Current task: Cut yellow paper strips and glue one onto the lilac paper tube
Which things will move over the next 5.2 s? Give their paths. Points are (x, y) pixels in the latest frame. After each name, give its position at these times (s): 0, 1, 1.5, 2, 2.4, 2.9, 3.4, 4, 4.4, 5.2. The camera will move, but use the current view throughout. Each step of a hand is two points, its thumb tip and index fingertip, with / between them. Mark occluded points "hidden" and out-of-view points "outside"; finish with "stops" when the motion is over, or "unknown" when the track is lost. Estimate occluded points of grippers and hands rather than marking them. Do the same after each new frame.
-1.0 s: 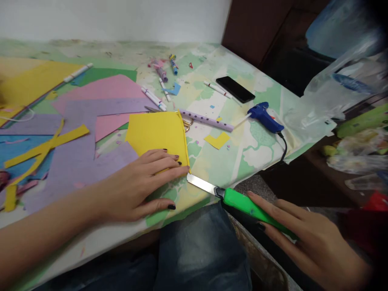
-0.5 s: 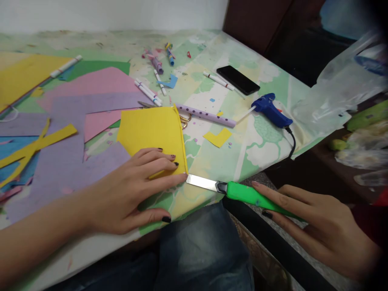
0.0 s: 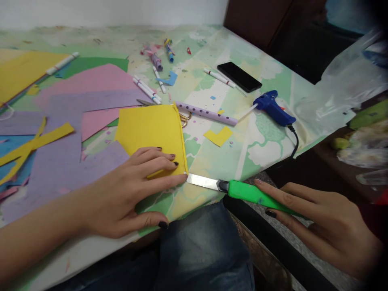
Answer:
green utility knife: (245, 192) (243, 193) (243, 196) (244, 197) (243, 199) (242, 201) (242, 205) (240, 207) (236, 209) (237, 212)
left hand: (164, 214)/(188, 181) (163, 216)/(188, 181) (161, 218)/(189, 178) (162, 220)/(190, 178) (161, 221)/(188, 178) stops

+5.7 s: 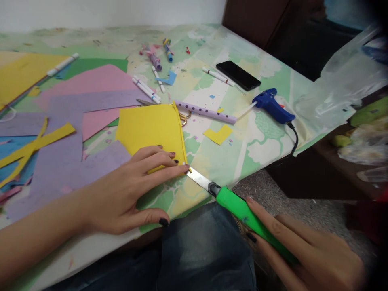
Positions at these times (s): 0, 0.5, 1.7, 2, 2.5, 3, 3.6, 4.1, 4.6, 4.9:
left hand: (165, 212)/(190, 171) (163, 211)/(190, 173) (166, 218)/(189, 174) (164, 216)/(188, 175) (165, 216)/(189, 174) (165, 216)/(189, 175) (164, 215)/(190, 176) (165, 215)/(190, 176) (163, 217)/(190, 178) (161, 217)/(187, 179)
right hand: (263, 237)/(249, 201) (263, 235)/(250, 201) (257, 245)/(248, 207) (256, 248)/(248, 208) (251, 246)/(244, 207) (250, 245)/(243, 206) (248, 247)/(243, 206) (248, 246)/(244, 206) (250, 245)/(245, 205) (252, 245)/(246, 206)

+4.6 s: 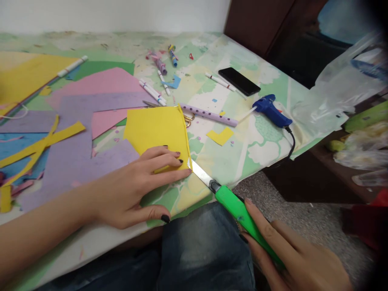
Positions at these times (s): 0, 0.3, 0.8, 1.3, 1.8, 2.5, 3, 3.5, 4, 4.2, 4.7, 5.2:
green utility knife: (232, 207) (233, 207) (230, 206) (231, 205) (230, 206) (228, 205) (227, 204) (226, 202) (223, 200) (223, 200) (222, 198) (221, 197)
right hand: (250, 239)/(246, 202) (252, 238)/(247, 203) (253, 239)/(242, 200) (257, 239)/(243, 201) (257, 240)/(243, 203) (253, 239)/(240, 201) (253, 238)/(241, 200) (249, 237)/(237, 198) (242, 234)/(233, 193) (242, 232)/(235, 193) (240, 231)/(233, 190) (238, 227)/(232, 188)

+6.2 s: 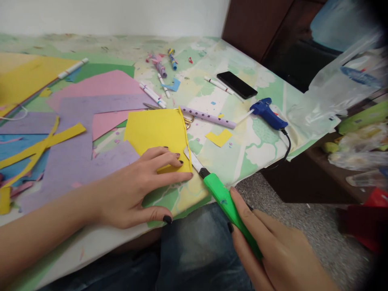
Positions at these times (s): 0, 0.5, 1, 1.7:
right hand: (237, 230)/(227, 190) (232, 225)/(225, 186) (232, 227)/(226, 187) (228, 225)/(226, 186)

